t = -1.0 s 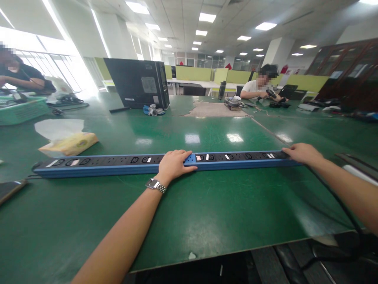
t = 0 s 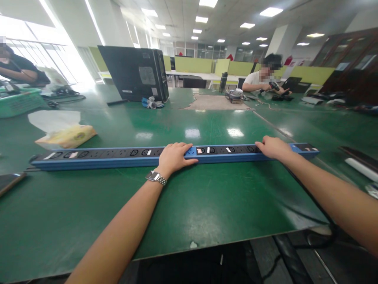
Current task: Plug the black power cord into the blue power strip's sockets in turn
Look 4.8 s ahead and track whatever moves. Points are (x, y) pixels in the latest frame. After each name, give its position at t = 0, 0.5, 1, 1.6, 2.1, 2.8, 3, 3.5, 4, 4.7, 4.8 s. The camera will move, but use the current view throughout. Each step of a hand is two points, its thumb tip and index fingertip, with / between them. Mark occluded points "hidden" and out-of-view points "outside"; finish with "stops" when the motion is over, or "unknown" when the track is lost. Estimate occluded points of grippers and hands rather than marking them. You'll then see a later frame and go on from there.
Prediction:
black power cord with plug: (262, 148) (262, 149) (262, 147) (227, 146) (225, 151) (218, 149) (218, 150) (226, 151) (227, 152) (221, 153) (215, 158)
left hand: (198, 160)/(193, 146) (198, 160)/(193, 146) (198, 160)/(192, 146) (198, 161)/(192, 146) (198, 161)/(193, 146) (198, 164)/(193, 149) (198, 164)/(193, 148) (204, 162)/(202, 151) (207, 169)/(209, 156) (214, 165)/(210, 156) (223, 171)/(215, 157)
right hand: (256, 143)/(263, 146) (256, 143)/(261, 146) (258, 140)/(264, 146) (222, 140)/(227, 146) (217, 144)/(222, 146) (209, 142)/(214, 145) (211, 140)/(214, 147) (227, 139)/(224, 143) (221, 160)/(221, 147) (213, 154)/(215, 153) (212, 159)/(210, 153)

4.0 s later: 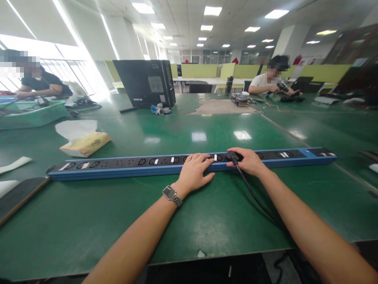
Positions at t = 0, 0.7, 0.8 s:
black power cord with plug: (233, 157) (227, 158) (221, 163)
left hand: (213, 174)/(215, 161) (221, 171)/(216, 161) (229, 177)/(221, 163)
right hand: (228, 165)/(227, 152) (220, 159)/(221, 158) (219, 164)/(216, 158)

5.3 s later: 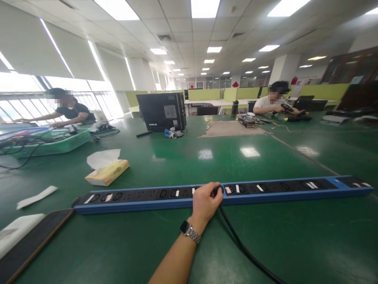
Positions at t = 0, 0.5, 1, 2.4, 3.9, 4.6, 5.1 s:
left hand: (219, 189)/(221, 187) (220, 187)/(221, 184) (221, 184)/(221, 185) (221, 183)/(219, 186) (225, 185)/(222, 183) stops

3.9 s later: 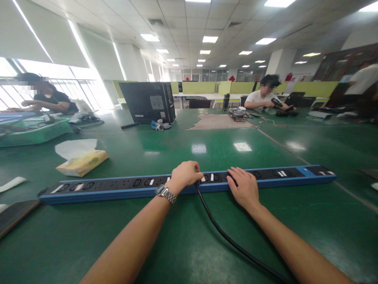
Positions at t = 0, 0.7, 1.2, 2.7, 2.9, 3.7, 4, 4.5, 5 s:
black power cord with plug: (196, 177) (195, 181) (194, 179) (126, 146) (125, 164) (156, 180) stops
left hand: (200, 175)/(198, 174) (199, 175)/(198, 174) (200, 174)/(191, 175) (122, 143)/(126, 149) (127, 157)/(119, 166) (163, 175)/(158, 176) stops

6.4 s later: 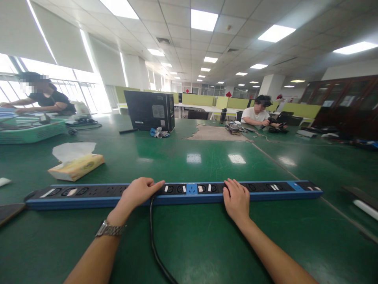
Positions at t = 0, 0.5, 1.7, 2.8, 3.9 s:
black power cord with plug: (154, 189) (154, 187) hidden (192, 185) (193, 188)
right hand: (226, 188)/(224, 182) (226, 188)/(225, 182) (226, 187)/(225, 182) (226, 187)/(225, 182) (197, 133)/(199, 153)

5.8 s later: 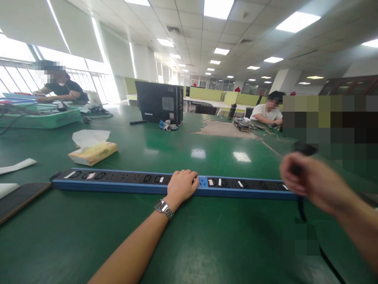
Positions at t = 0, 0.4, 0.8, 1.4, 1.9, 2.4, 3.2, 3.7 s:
black power cord with plug: (302, 152) (271, 160) (239, 171) (238, 178) (234, 182) (235, 183) (237, 183) (273, 142)
right hand: (270, 173)/(280, 189) (261, 160)/(272, 173) (237, 166)/(245, 184) (233, 173)/(245, 189) (229, 178)/(242, 194) (240, 125)/(249, 136) (237, 169)/(239, 173) (279, 148)/(269, 158)

